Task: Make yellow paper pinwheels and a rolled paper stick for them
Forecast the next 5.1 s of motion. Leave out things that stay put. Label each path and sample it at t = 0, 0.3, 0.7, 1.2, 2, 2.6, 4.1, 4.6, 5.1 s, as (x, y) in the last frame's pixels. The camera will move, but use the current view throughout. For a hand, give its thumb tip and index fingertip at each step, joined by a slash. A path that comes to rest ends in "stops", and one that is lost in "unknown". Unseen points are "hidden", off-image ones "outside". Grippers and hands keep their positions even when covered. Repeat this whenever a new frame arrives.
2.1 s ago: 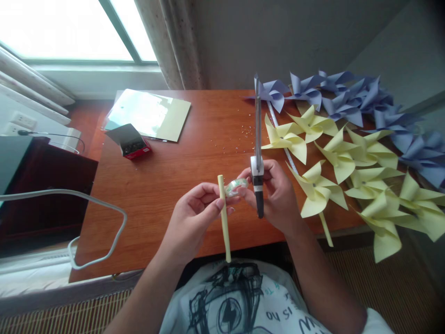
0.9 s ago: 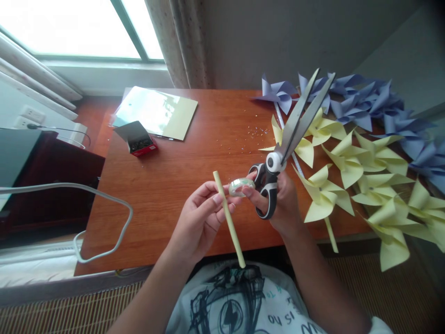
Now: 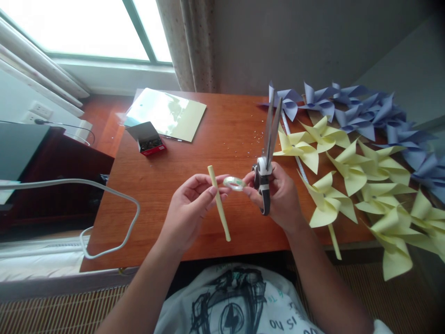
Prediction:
rolled yellow paper stick: (219, 203) (192, 190) (184, 191) (198, 197) (202, 199) (200, 184) (173, 169) (169, 172) (168, 170)
black and white scissors: (264, 166) (215, 148) (183, 147) (238, 152) (239, 172) (241, 172) (247, 173) (237, 178) (210, 175)
roll of clear tape: (234, 184) (224, 173) (215, 163) (206, 151) stops
left hand: (219, 187)/(216, 185) (189, 178)/(184, 177) (180, 182)/(175, 179) (196, 183)/(191, 180) (200, 184)/(206, 185) (205, 189)/(205, 188) (193, 170)/(195, 159) (197, 170)/(197, 165) (213, 192)/(212, 167)
right hand: (242, 189)/(254, 178) (226, 164)/(229, 155) (205, 158)/(203, 148) (240, 182)/(242, 175) (246, 196)/(252, 195) (244, 195)/(255, 196) (255, 195)/(261, 192) (245, 202)/(250, 201) (228, 218)/(221, 206)

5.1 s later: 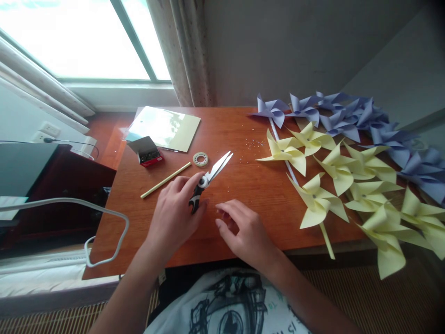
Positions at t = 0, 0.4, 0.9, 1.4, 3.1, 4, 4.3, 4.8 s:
black and white scissors: (203, 182) (189, 183) (185, 187) (182, 185) stops
square yellow paper sheet: hidden hidden hidden (187, 128) (219, 214) (233, 205) stops
left hand: (207, 198)/(206, 175) (191, 197)/(188, 178) (185, 194)/(185, 180) (211, 198)/(219, 194) unknown
right hand: (221, 221)/(214, 210) (228, 201)/(221, 197) (189, 148)/(189, 150) (184, 150)/(184, 148) (269, 227)/(258, 224) (263, 228)/(248, 219) (260, 224)/(248, 220) (257, 228)/(251, 222)

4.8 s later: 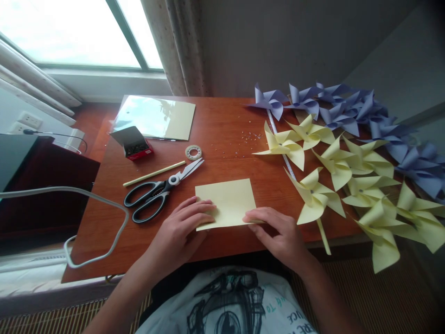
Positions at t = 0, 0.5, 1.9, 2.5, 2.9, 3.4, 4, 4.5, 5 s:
left hand: (206, 226)/(217, 224) (225, 241)/(234, 216) (239, 236)/(238, 209) (206, 205)/(202, 183) (236, 218)/(236, 194) (220, 224)/(230, 223) (227, 226)/(228, 219) (230, 235)/(234, 207) (253, 254)/(245, 218)
right hand: (252, 225)/(246, 219) (247, 205)/(245, 190) (236, 194)/(233, 197) (240, 196)/(237, 199) (240, 194)/(241, 186) (248, 199)/(245, 184) (232, 235)/(225, 219) (242, 207)/(238, 196) (243, 194)/(235, 183)

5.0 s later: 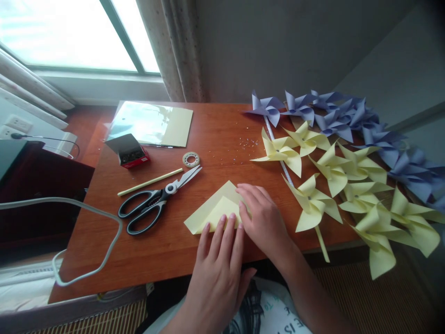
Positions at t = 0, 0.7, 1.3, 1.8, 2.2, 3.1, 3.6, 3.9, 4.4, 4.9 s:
square yellow paper sheet: (222, 210) (221, 207) (229, 219) (229, 230) (230, 233) (232, 233) (230, 228) (224, 206) stops
left hand: (253, 265)/(244, 228) (253, 255)/(246, 222) (220, 223)/(225, 205) (224, 218)/(224, 219) (225, 219)/(225, 222) (224, 221)/(225, 223) (219, 214)/(222, 214) (234, 222)/(239, 205) (239, 235)/(243, 213) (235, 240)/(239, 212)
right hand: (242, 203)/(234, 191) (240, 202)/(227, 185) (233, 205)/(226, 200) (233, 207)/(230, 211) (233, 209)/(231, 213) (235, 209)/(233, 214) (235, 207)/(232, 211) (232, 190)/(228, 192) (232, 186)/(230, 191) (232, 186)/(230, 191)

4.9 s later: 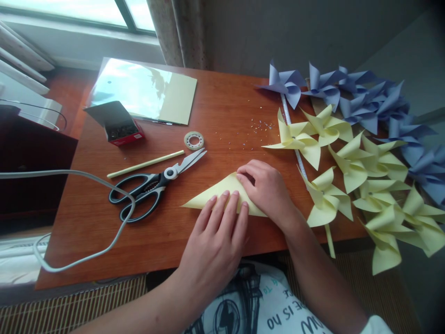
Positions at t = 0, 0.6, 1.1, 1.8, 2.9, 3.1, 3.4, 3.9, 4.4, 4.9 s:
left hand: (240, 233)/(247, 204) (245, 236)/(244, 205) (246, 236)/(245, 205) (245, 236)/(244, 205) (259, 269)/(242, 208) (255, 271)/(250, 210) (253, 266)/(248, 209) (255, 262)/(246, 208) (253, 263)/(256, 213) (218, 270)/(213, 214)
right hand: (239, 174)/(237, 179) (240, 174)/(238, 179) (240, 174)/(238, 179) (240, 174)/(238, 179) (236, 174)/(234, 178) (236, 174)/(234, 178) (245, 185)/(240, 180) (270, 216)/(264, 217) (264, 236)/(255, 215) (263, 236)/(256, 216)

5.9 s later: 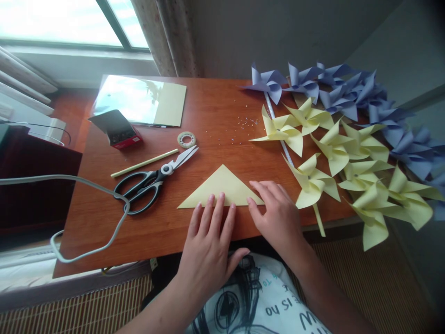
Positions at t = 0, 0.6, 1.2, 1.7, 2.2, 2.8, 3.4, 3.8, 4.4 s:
square yellow paper sheet: (222, 189) (223, 187) (209, 206) (225, 199) (232, 193) (230, 188) (228, 187) (229, 184) (226, 183)
left hand: (246, 250)/(235, 206) (220, 237)/(229, 217) (191, 188)/(214, 179) (211, 217)/(218, 198) (211, 199)/(216, 181) (212, 202)/(230, 188) (225, 214)/(237, 192) (214, 202)/(227, 198) (214, 196)/(213, 199)
right hand: (252, 197)/(250, 183) (253, 195)/(248, 192) (247, 224)/(240, 221) (254, 207)/(250, 185) (270, 198)/(252, 182) (256, 198)/(245, 194) (247, 201)/(230, 194) (248, 196)/(235, 189) (246, 194)/(236, 191)

